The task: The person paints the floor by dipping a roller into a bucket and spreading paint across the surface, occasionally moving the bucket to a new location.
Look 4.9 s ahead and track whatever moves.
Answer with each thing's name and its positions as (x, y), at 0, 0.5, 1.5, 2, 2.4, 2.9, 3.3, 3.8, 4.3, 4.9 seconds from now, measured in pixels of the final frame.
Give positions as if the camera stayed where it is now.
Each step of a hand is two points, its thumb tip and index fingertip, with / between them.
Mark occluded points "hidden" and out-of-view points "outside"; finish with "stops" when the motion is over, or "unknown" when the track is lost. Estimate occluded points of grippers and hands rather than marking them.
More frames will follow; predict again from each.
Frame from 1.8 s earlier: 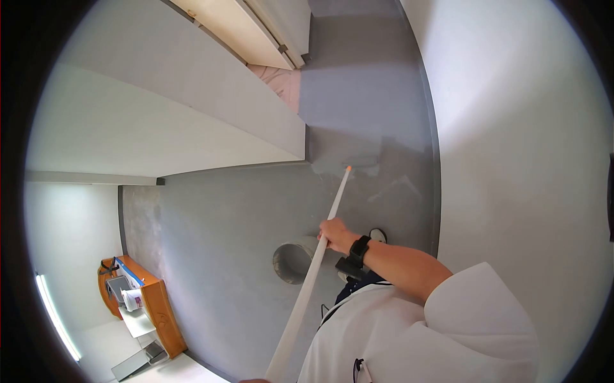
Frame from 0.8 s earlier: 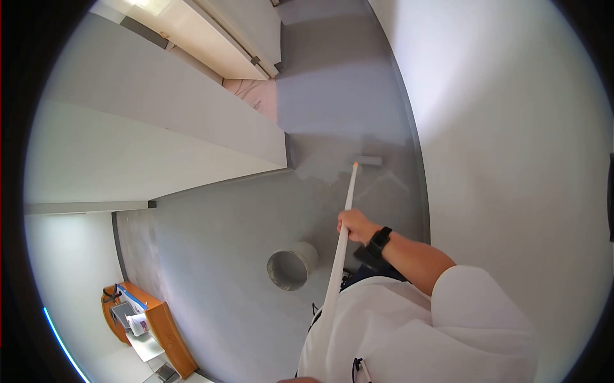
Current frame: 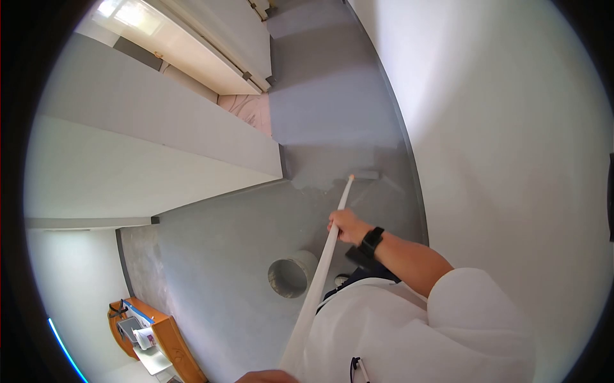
paint roller on a long white pole: (333, 233) (354, 230) (337, 229) (330, 248) (315, 237) (329, 251) (362, 244) (405, 233) (416, 224) (433, 211)
left hand: outside (360, 379)/(332, 375) outside outside outside outside unknown
right hand: (328, 225)/(331, 225) (345, 211)/(347, 212) (334, 214)/(334, 214) (330, 231)/(330, 232) (313, 224)/(314, 226) (326, 226)/(324, 228) unknown

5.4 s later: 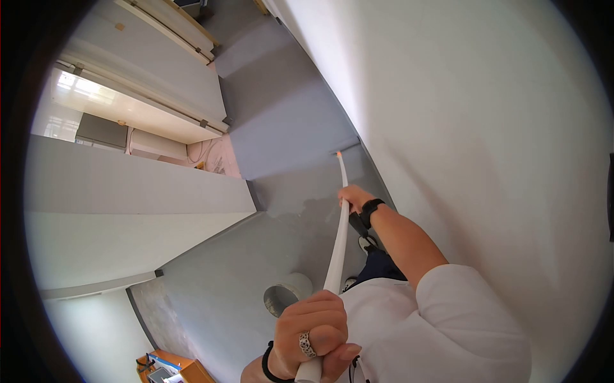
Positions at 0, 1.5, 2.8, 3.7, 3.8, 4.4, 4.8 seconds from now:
paint roller on a long white pole: (344, 211) (359, 286) (398, 300) (398, 276) (394, 265) (405, 316) (400, 298)
left hand: (369, 342)/(345, 345) (392, 368)/(388, 364) (404, 291)/(403, 288) (401, 262)/(400, 261) (396, 250)/(395, 249) (412, 307)/(409, 304) (408, 289)/(405, 286)
right hand: (338, 195)/(340, 196) (385, 266)/(369, 272) outside/(428, 375) (429, 364)/(435, 347) (428, 350)/(434, 331) outside (433, 382)/(439, 368)

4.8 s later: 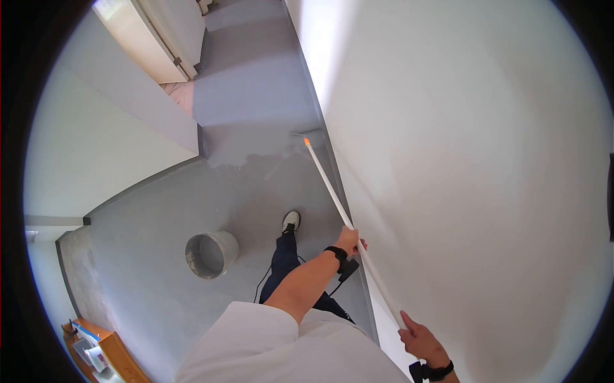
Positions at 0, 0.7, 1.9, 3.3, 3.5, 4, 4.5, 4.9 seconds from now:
paint roller on a long white pole: (352, 231) (349, 239) (242, 357) hidden hidden hidden (113, 374) (80, 256)
left hand: (357, 230)/(354, 229) (357, 240)/(354, 234) (278, 378)/(262, 378) unknown
right hand: (403, 334)/(404, 317) (400, 343)/(401, 322) (261, 368)/(253, 369) unknown

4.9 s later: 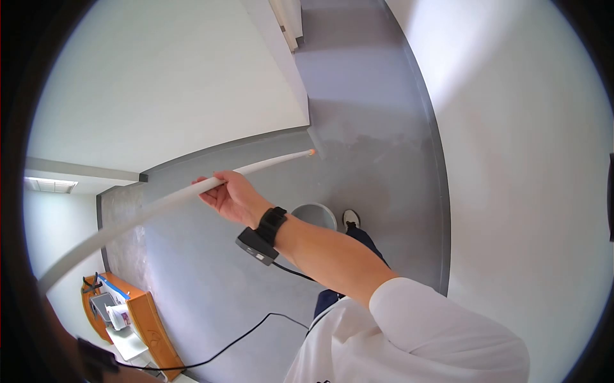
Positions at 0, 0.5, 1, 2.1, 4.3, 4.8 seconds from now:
paint roller on a long white pole: (221, 178) (183, 71) (238, 92) (294, 130) hidden hidden
right hand: (213, 175)/(202, 178) (192, 85)/(184, 85) (239, 89)/(231, 89) (349, 138)/(344, 138) unknown

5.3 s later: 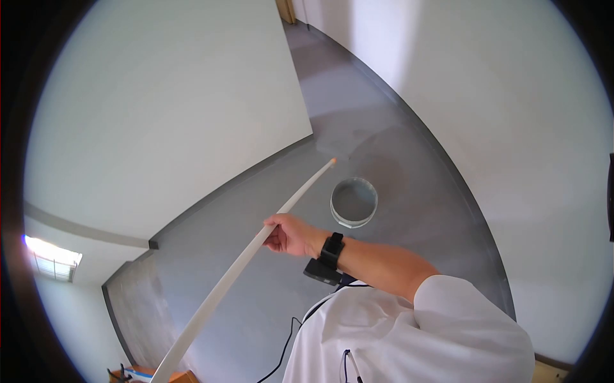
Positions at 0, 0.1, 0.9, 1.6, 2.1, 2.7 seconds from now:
paint roller on a long white pole: hidden (276, 209) (272, 147) (267, 172) (251, 221) (236, 282)

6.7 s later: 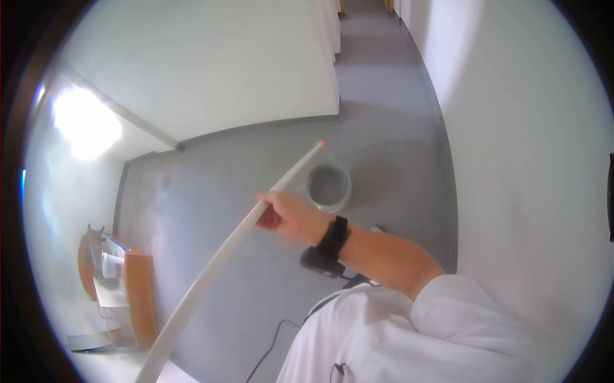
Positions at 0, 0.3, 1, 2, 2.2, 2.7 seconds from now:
paint roller on a long white pole: hidden hidden (291, 149) (295, 133) (303, 128) (286, 190)

